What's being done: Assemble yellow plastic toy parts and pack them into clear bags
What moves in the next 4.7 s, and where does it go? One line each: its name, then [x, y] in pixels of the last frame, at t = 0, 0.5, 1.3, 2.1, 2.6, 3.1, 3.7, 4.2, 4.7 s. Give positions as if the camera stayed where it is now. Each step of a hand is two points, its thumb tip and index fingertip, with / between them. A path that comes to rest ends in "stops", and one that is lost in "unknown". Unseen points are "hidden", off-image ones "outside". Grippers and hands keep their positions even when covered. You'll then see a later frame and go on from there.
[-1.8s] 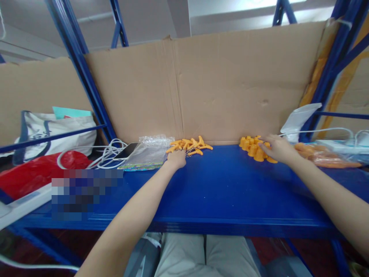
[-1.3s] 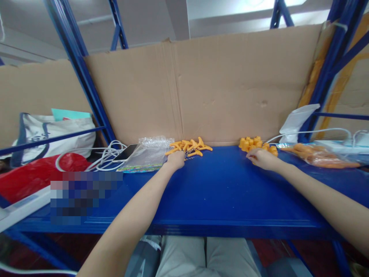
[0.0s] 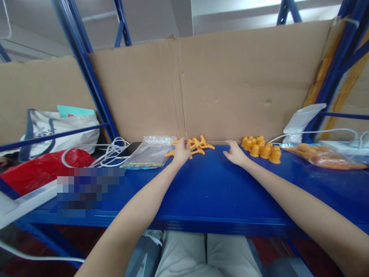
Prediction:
yellow T-handle corkscrew: [188, 148] [202, 158] [200, 158] [199, 158] [198, 155] stops
yellow plastic corkscrew sleeve: [226, 151] [227, 152] [221, 154] [218, 156] [215, 154] stops
left hand: [186, 144]/[189, 139] [197, 158]/[200, 159] [196, 161]/[197, 159] [194, 160]/[195, 158] [197, 156]/[198, 153] [198, 161]/[200, 153] stops
right hand: [224, 151]/[222, 141] [222, 155]/[224, 146] [224, 157]/[222, 151] [222, 157]/[218, 151] [217, 155]/[215, 150] [215, 156]/[215, 152] [217, 150]/[220, 156] [216, 151]/[217, 153] [216, 151]/[217, 156]

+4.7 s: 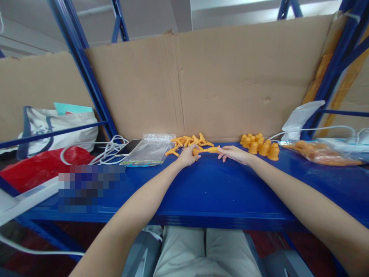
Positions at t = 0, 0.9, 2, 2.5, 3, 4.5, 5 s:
left hand: [199, 157]/[199, 150] [201, 154]/[199, 150] [201, 152]/[199, 150] [201, 152]/[199, 150] stops

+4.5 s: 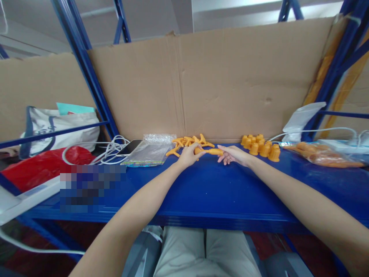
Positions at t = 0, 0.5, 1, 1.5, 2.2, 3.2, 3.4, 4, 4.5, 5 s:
yellow T-handle corkscrew: [199, 152] [199, 150] [222, 141] [225, 143] stops
yellow plastic corkscrew sleeve: [216, 152] [215, 149] [233, 139] [231, 147] [231, 149] [236, 147] stops
yellow T-handle corkscrew: [172, 152] [172, 152] [172, 152] [171, 154] [199, 156] stops
yellow plastic corkscrew sleeve: [254, 148] [254, 148] [254, 148] [254, 148] [254, 148] [253, 149] [252, 149] [226, 153] [220, 154] [222, 153]
left hand: [204, 152]/[201, 150] [203, 150]/[201, 148] [188, 147]/[190, 143] [179, 156]/[184, 154] [194, 157]/[200, 157] [197, 158]/[203, 158] [196, 158]/[203, 159] [197, 155]/[197, 154] [194, 158]/[196, 157] [195, 158]/[196, 157]
right hand: [216, 145]/[217, 156] [217, 147]/[217, 150] [231, 138]/[235, 137] [232, 150]/[228, 146] [230, 152]/[228, 147] [253, 145]/[254, 142] [246, 146]/[249, 139] [222, 157]/[226, 158] [220, 156]/[216, 151] [227, 155]/[222, 151]

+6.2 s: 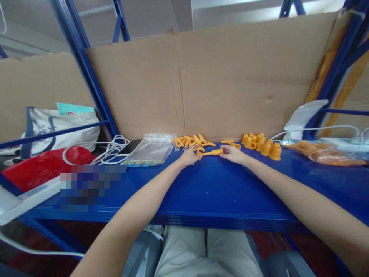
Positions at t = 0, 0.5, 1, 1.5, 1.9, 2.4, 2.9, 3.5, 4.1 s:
right hand: [220, 155]/[216, 148] [221, 155]/[217, 149] [221, 153]/[218, 147] [219, 147]/[219, 151] [219, 146]/[218, 150] [218, 144]/[222, 155] [219, 150]/[219, 150] [218, 148]/[221, 153] [220, 143]/[224, 155]

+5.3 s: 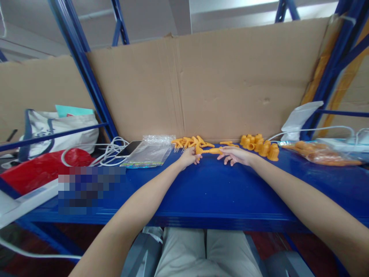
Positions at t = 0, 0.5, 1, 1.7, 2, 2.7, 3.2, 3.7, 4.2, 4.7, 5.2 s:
yellow T-handle corkscrew: [200, 151] [216, 136] [222, 143] stops
yellow plastic corkscrew sleeve: [216, 151] [230, 137] [229, 146] [228, 149] stops
yellow T-handle corkscrew: hidden [199, 150] [199, 150] [199, 150] [199, 150] [197, 150] [196, 156] [201, 157] stops
yellow plastic corkscrew sleeve: hidden hidden hidden [258, 146] [258, 146] [258, 146] [258, 146] [257, 146] [257, 146] [254, 145] [243, 148]
left hand: [200, 156]/[200, 153] [195, 152]/[196, 148] [201, 157]/[202, 152] [197, 157]/[197, 154] [196, 157]/[195, 154] [195, 150]/[197, 150] [200, 153]/[202, 154] [203, 159]/[205, 160] stops
right hand: [217, 148]/[217, 152] [227, 138]/[231, 136] [227, 148]/[226, 144] [227, 152]/[226, 145] [228, 152]/[226, 145] [227, 152]/[225, 145] [227, 152]/[225, 145] [236, 140]/[236, 134] [251, 149]/[251, 144] [247, 144]/[249, 143] [239, 151]/[235, 144]

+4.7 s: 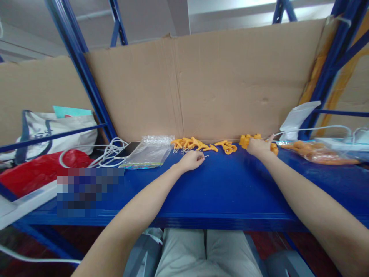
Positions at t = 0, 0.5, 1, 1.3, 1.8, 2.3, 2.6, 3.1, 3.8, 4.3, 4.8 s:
yellow plastic corkscrew sleeve: [253, 145] [242, 148] [238, 149] [235, 148] [225, 153] [219, 148] [222, 151] [226, 151] [221, 152] [222, 150] [218, 151]
left hand: [203, 159]/[204, 161] [203, 160]/[205, 161] [203, 159]/[204, 161] [202, 159]/[204, 161] [202, 159]/[193, 162] [196, 162]/[193, 161] [196, 159]/[195, 157] [196, 159]/[195, 158] [197, 160]/[196, 158] [196, 160]/[195, 158] [198, 157]/[197, 155]
right hand: [246, 144]/[248, 143] [238, 151]/[234, 144] [235, 153]/[234, 145] [237, 150]/[234, 143] [227, 156]/[223, 151] [221, 151]/[217, 147] [224, 152]/[220, 150] [231, 151]/[227, 147] [223, 155]/[220, 152] [223, 152]/[219, 148] [220, 152]/[215, 149]

